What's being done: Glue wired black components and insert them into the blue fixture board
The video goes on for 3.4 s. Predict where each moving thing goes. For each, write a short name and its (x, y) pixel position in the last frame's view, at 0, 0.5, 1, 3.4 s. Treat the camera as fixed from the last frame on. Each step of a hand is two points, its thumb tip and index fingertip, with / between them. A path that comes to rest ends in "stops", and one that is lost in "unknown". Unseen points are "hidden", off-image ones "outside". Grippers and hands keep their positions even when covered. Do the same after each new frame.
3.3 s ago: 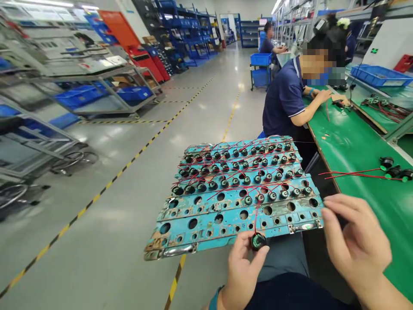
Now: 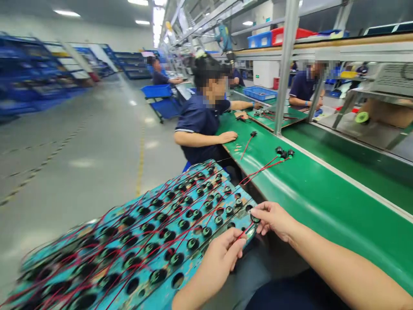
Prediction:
black component with red wire: (256, 216) outside outside (159, 255)
black component with red wire: (254, 133) (254, 133) (254, 133) (218, 188)
left hand: (246, 237)/(248, 242) outside/(159, 285) outside/(126, 299) (212, 190)/(222, 183)
right hand: (247, 210)/(254, 211) (144, 297)/(168, 296) outside/(175, 300) (304, 218)/(304, 218)

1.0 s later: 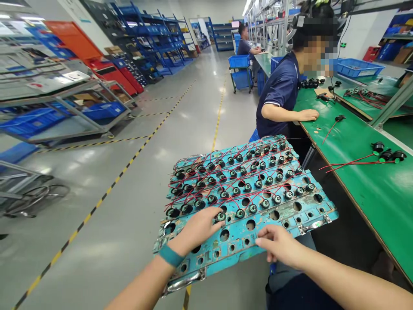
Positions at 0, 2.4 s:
black component with red wire: (220, 216) (281, 203)
black component with red wire: (339, 118) (306, 164)
left hand: (222, 223)/(225, 215) (310, 164)/(320, 161)
right hand: (253, 241)/(259, 238) outside/(409, 244)

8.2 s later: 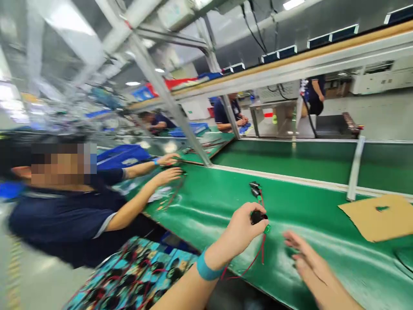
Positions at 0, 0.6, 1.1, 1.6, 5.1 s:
black component with red wire: (259, 218) (302, 236) (294, 249) (292, 262) (294, 250)
left hand: (267, 222)/(265, 215) (302, 233)/(299, 230) (294, 246)/(289, 236) (289, 263)/(288, 252) (297, 238)/(297, 244)
right hand: (292, 266)/(286, 239) (314, 232)/(316, 240) (311, 244)/(310, 251) (307, 255)/(310, 264) outside

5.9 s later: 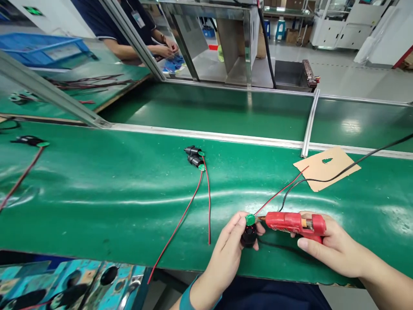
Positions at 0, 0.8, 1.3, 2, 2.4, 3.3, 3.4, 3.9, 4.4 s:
black component with red wire: (249, 232) (251, 244) (251, 242) hidden hidden (233, 279) (232, 272) (233, 279) (231, 290)
red hot glue gun: (298, 225) (309, 224) (318, 197) (359, 198) (342, 191) (329, 191) stops
left hand: (245, 217)/(257, 226) (255, 230)/(257, 234) (255, 236)/(258, 237) unknown
right hand: (299, 243)/(289, 239) (313, 244)/(301, 237) (313, 214)/(304, 215) (361, 196)/(342, 203) (347, 192)/(343, 200) (236, 289)/(240, 286) (235, 283)/(240, 282) (237, 287)/(238, 278) (236, 297)/(237, 292)

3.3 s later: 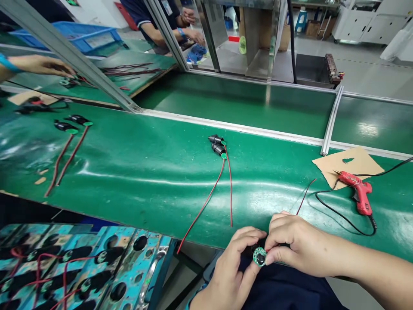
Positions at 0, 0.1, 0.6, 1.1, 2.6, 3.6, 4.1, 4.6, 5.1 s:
black component with red wire: (259, 256) (258, 250) (261, 255) (259, 264) hidden (279, 230) stops
red hot glue gun: (357, 187) (357, 187) (357, 187) (357, 187) (364, 184) (345, 239) (326, 237) (323, 237) (323, 238)
left hand: (259, 259)/(260, 243) (262, 263)/(260, 243) (267, 275)/(258, 247) (271, 285)/(259, 257) unknown
right hand: (262, 265)/(266, 262) (261, 260)/(266, 260) (265, 262)/(265, 256) (265, 270)/(265, 267) (356, 190)/(367, 197) (335, 252)/(339, 256) (320, 249)/(326, 254) (318, 247)/(326, 255) (320, 248)/(332, 257)

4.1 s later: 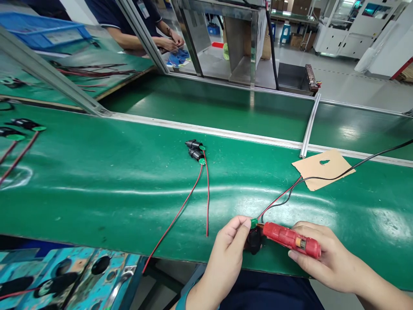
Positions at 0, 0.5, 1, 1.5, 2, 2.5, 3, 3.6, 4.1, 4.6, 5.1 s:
black component with red wire: (254, 238) (254, 240) (255, 240) (254, 239) (254, 240) (254, 240) (253, 242) (253, 242) (252, 237) (252, 243) (244, 254)
red hot glue gun: (292, 240) (290, 241) (290, 242) (289, 246) (286, 254) (285, 257) (288, 262) (293, 264) (339, 233) (380, 204) (352, 202)
left hand: (252, 219)/(255, 232) (253, 220)/(255, 236) (253, 219)/(257, 235) (253, 220)/(253, 237) (253, 220)/(252, 238) (253, 221)/(253, 238) (257, 218)/(255, 237) (258, 219)/(255, 238) (256, 215)/(254, 230) (254, 223)/(256, 238) (244, 240)/(252, 246)
right hand: (292, 253)/(298, 257) (290, 251)/(297, 259) (293, 252)/(303, 260) (295, 253)/(301, 264) (297, 255)/(283, 249) (296, 255)/(280, 240) (301, 250)/(285, 237) (305, 250)/(287, 238) unknown

